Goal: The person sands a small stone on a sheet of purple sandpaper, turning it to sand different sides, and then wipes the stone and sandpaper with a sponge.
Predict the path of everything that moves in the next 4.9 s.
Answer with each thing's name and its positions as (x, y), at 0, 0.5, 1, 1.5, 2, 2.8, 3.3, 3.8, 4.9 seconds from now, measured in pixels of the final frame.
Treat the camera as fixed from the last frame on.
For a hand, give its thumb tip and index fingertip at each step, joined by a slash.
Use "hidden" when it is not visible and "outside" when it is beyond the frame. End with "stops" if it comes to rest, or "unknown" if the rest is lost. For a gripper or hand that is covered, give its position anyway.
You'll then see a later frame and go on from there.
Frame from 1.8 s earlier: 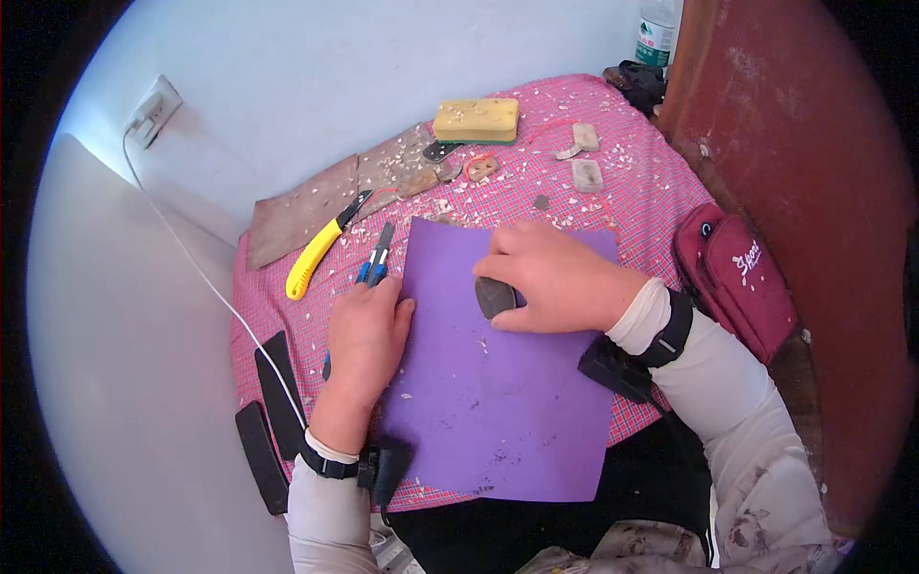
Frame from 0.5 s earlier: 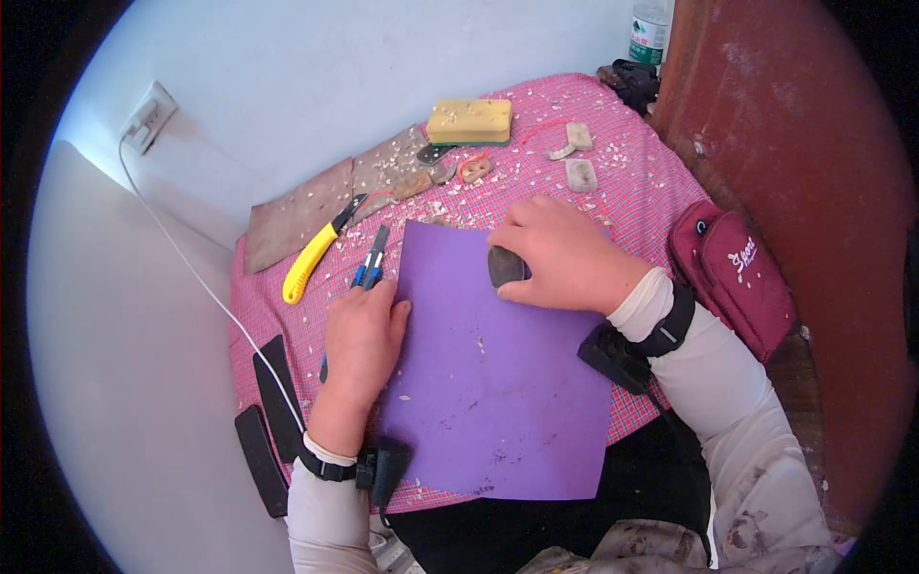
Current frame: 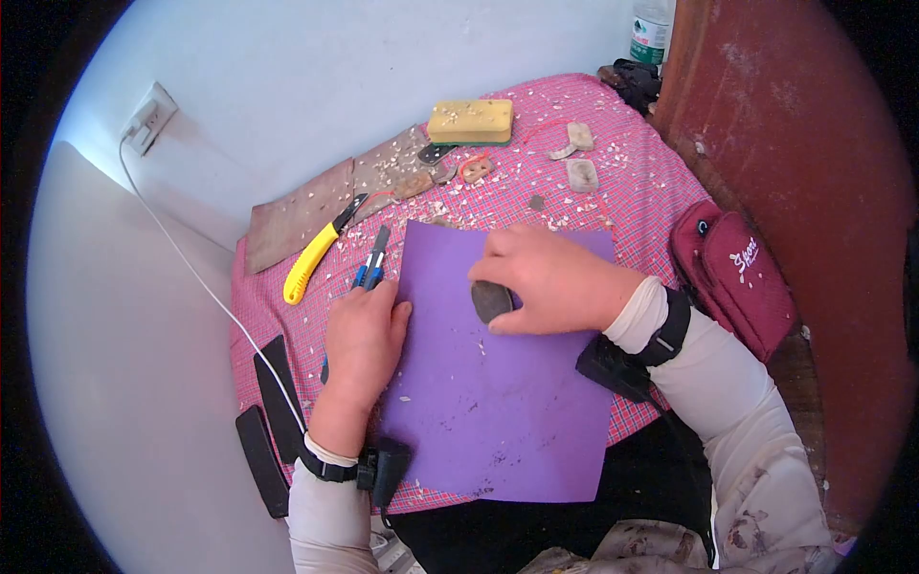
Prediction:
small dark gray stone: (491, 300) (497, 288) (505, 274) (504, 284) (491, 216) (425, 299) (458, 333) (461, 335) (427, 302)
left hand: (404, 307)/(391, 299) (406, 309)/(394, 299) (408, 308)/(396, 297) (408, 310)/(397, 296) (387, 294)/(373, 284) (451, 351)/(417, 261) (464, 365)/(456, 304) (466, 353)/(451, 312) (436, 317)/(411, 290)
right hand: (504, 315)/(486, 277) (508, 316)/(489, 279) (513, 291)/(499, 253) (510, 302)/(498, 263) (517, 207)/(478, 201) (435, 337)/(425, 268) (589, 369)/(594, 330) (584, 371)/(589, 328) (583, 374)/(590, 328)

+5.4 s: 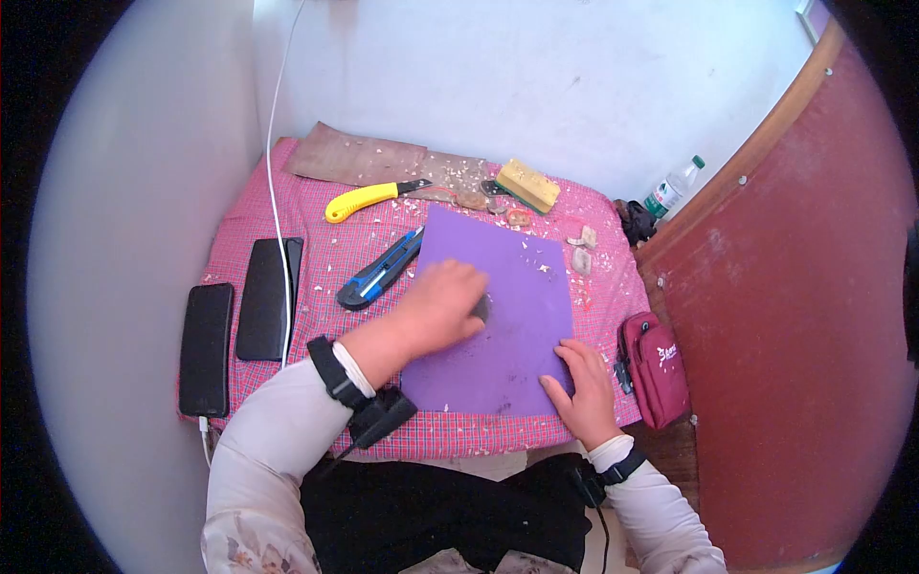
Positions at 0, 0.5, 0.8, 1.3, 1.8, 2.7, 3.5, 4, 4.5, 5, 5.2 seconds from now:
small dark gray stone: (482, 307) (475, 301) (470, 295) (471, 296) (478, 258) (518, 279) (530, 296) (541, 294) (534, 298) stops
left hand: (474, 326)/(481, 284) (466, 317)/(473, 273) (464, 311)/(468, 272) (463, 312)/(470, 268) (480, 276)/(468, 227) (497, 272)/(496, 237) (442, 250)/(438, 226) (423, 254)/(419, 252) stops
right hand: (543, 381)/(561, 352) (544, 380)/(561, 352) (544, 380)/(561, 352) (544, 381)/(560, 352) (545, 380)/(563, 351) (507, 296)/(527, 263) (526, 310)/(534, 279) (532, 308)/(542, 286) (530, 310)/(537, 288) (525, 321)/(529, 295) (534, 312)/(542, 287)

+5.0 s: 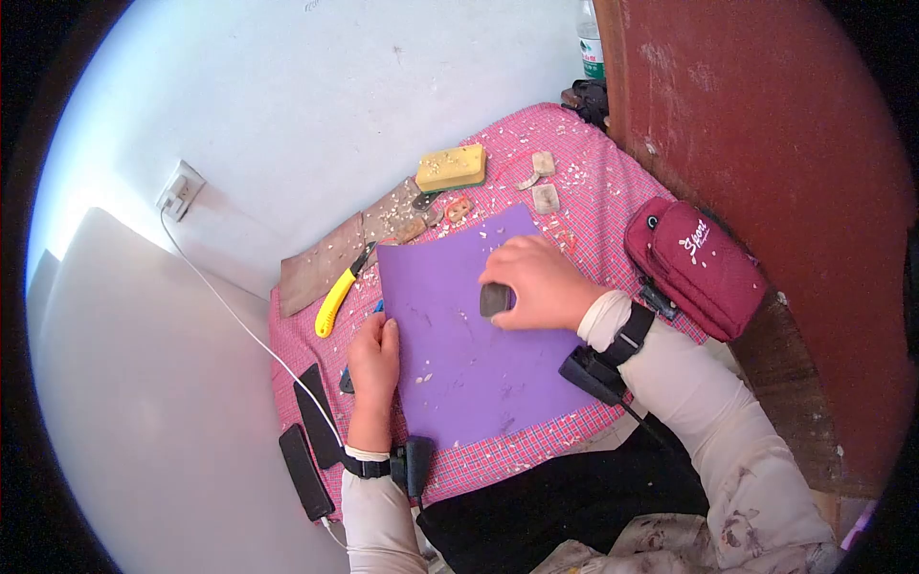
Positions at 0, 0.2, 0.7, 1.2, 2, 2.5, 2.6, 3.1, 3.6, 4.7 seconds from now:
small dark gray stone: (494, 298) (498, 295) (511, 269) (600, 318) (605, 336) (604, 338) (605, 337) (614, 325) (482, 411) (514, 374)
purple sandpaper sheet: (471, 326) (473, 324) (480, 334) (456, 316) (447, 155) (441, 140) (422, 140) (429, 328) (470, 364) (458, 376)
left hand: (391, 322)/(389, 319) (392, 320)/(390, 319) (394, 321)/(390, 323) (364, 311)/(373, 311) (370, 93)/(363, 102) (363, 85)/(355, 90) (335, 89)/(327, 96) (322, 322)/(330, 320) (392, 363)/(387, 360) (390, 368)/(391, 368)
right hand: (501, 318)/(489, 290) (507, 300)/(501, 270) (510, 285)/(511, 255) (596, 344)/(605, 287) (598, 363)/(608, 299) (597, 365)/(608, 301) (597, 364)/(610, 302) (614, 349)/(620, 293) (489, 427)/(478, 397) (523, 401)/(508, 373)

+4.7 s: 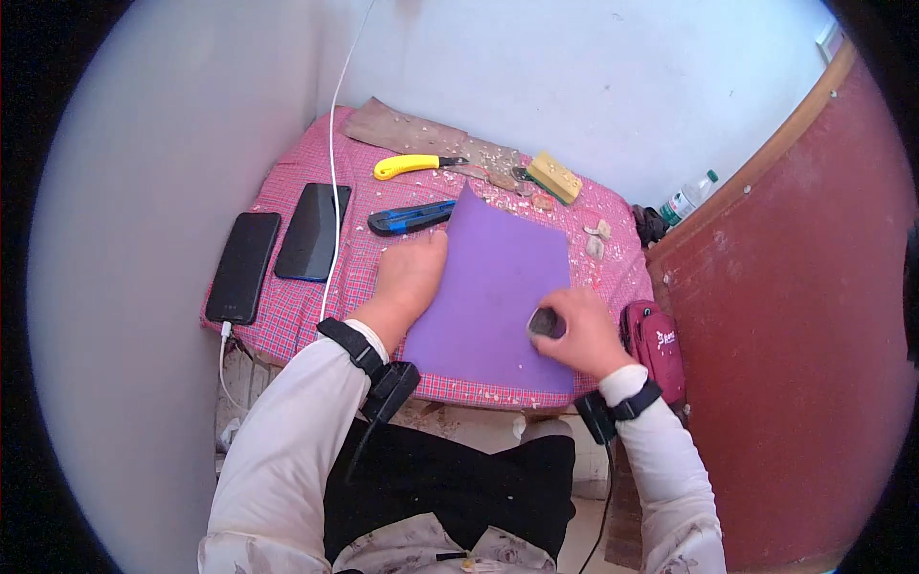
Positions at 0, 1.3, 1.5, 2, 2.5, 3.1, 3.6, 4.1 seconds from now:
small dark gray stone: (543, 323) (536, 349) (548, 335) (554, 326) (547, 330) (547, 323) (536, 335) (523, 351)
right hand: (532, 346)/(537, 320) (538, 356)/(542, 329) (545, 349)/(549, 323) (549, 339)/(557, 314) (542, 347)/(546, 324) (537, 340)/(546, 320) (530, 351)/(535, 328) (521, 362)/(525, 336)

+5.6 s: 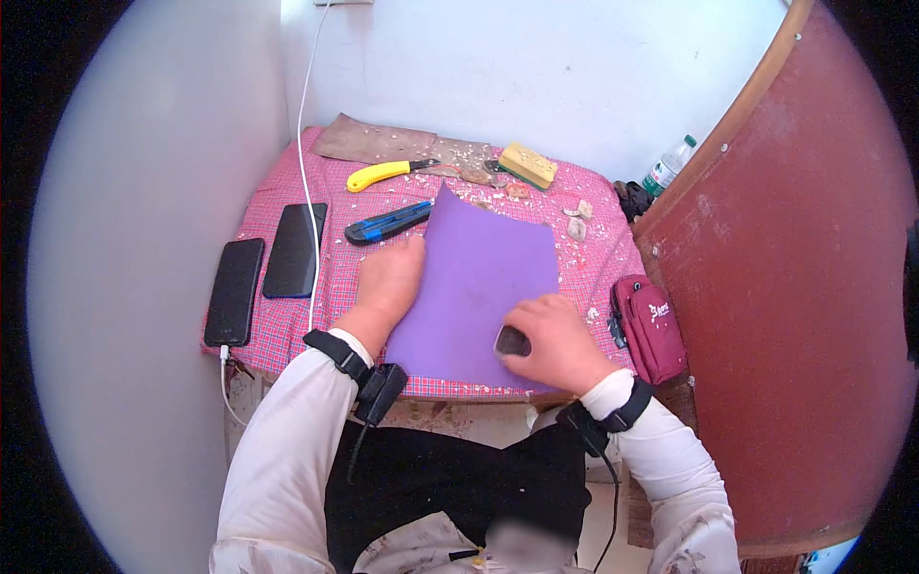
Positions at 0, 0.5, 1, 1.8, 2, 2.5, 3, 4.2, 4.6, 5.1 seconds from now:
small dark gray stone: (511, 342) (530, 310) (508, 328) (514, 322) (519, 312) (503, 338) (526, 308) (521, 309) (528, 304) (527, 293)
right hand: (514, 345)/(518, 326) (526, 321)/(533, 302) (507, 342)/(510, 318) (508, 335)/(513, 312) (512, 333)/(519, 314) (506, 341)/(509, 321) (521, 317)/(531, 298) (521, 323)/(527, 301) (529, 319)/(534, 294) (536, 297)/(530, 276)

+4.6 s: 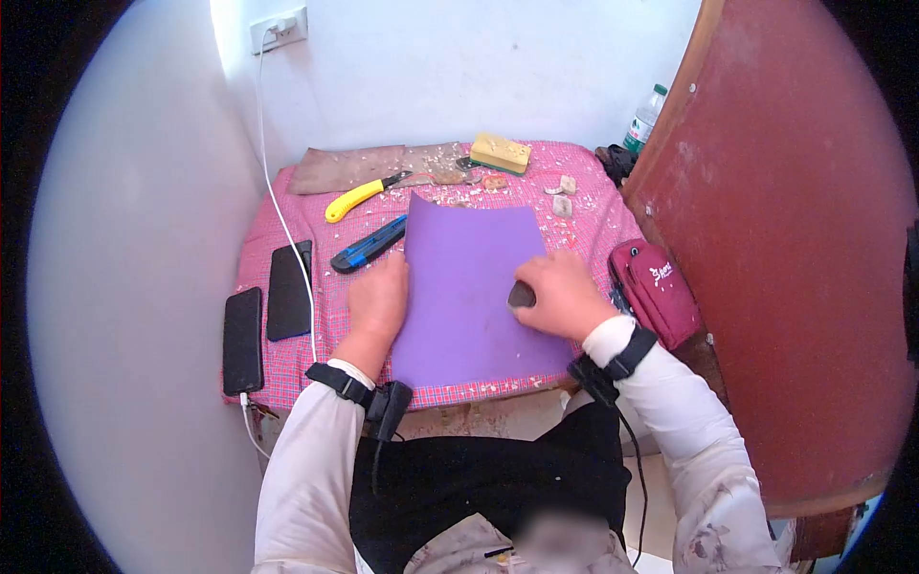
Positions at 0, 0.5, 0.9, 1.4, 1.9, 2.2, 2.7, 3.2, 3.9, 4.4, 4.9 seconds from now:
small dark gray stone: (521, 294) (516, 284) (515, 281) (502, 302) (502, 302) (502, 302) (503, 307) (470, 277) (450, 282) (480, 312) (442, 275)
left hand: (403, 265)/(393, 271) (405, 267)/(395, 272) (407, 267)/(396, 271) (408, 265)/(396, 269) (391, 266)/(385, 251) (493, 303)/(508, 276) (499, 328)/(516, 293) (478, 304)/(480, 268) (460, 298)/(449, 255) (485, 328)/(481, 286) (445, 279)/(435, 237)
right hand: (523, 310)/(523, 283) (521, 287)/(514, 267) (524, 269)/(508, 264) (555, 318)/(567, 284) (573, 344)/(580, 329) stops

